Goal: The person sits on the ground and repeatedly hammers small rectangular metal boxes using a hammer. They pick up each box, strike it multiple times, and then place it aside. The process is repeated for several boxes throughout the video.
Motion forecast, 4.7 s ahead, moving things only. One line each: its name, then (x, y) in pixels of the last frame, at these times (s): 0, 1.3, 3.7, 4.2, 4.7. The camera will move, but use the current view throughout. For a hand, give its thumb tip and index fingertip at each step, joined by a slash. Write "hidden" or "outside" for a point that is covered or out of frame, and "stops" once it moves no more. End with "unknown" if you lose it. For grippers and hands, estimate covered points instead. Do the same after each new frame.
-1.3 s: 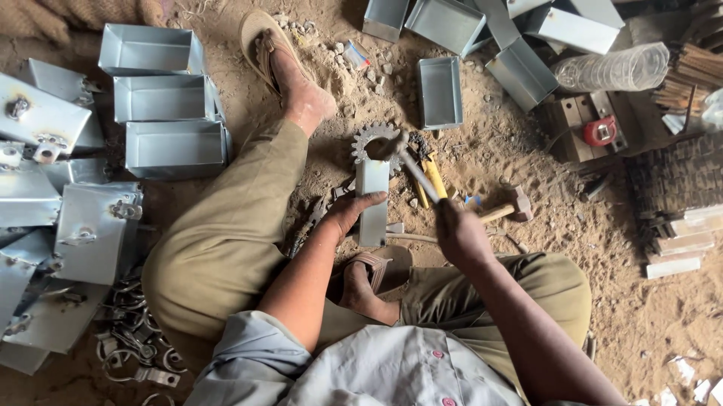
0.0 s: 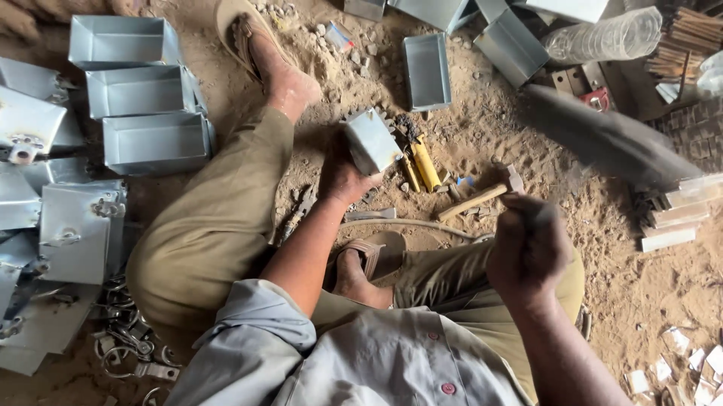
small rectangular metal box: (372, 141) (377, 196) (129, 33) (96, 5) outside
metal-handled hammer: (587, 141) (438, 152) (549, 195) stops
left hand: (378, 151)/(371, 134) (383, 195)/(378, 195) (126, 28)/(136, 28) outside/(104, 30) (129, 1)/(100, 4)
right hand: (507, 218)/(506, 209) (438, 194)/(436, 192) unknown

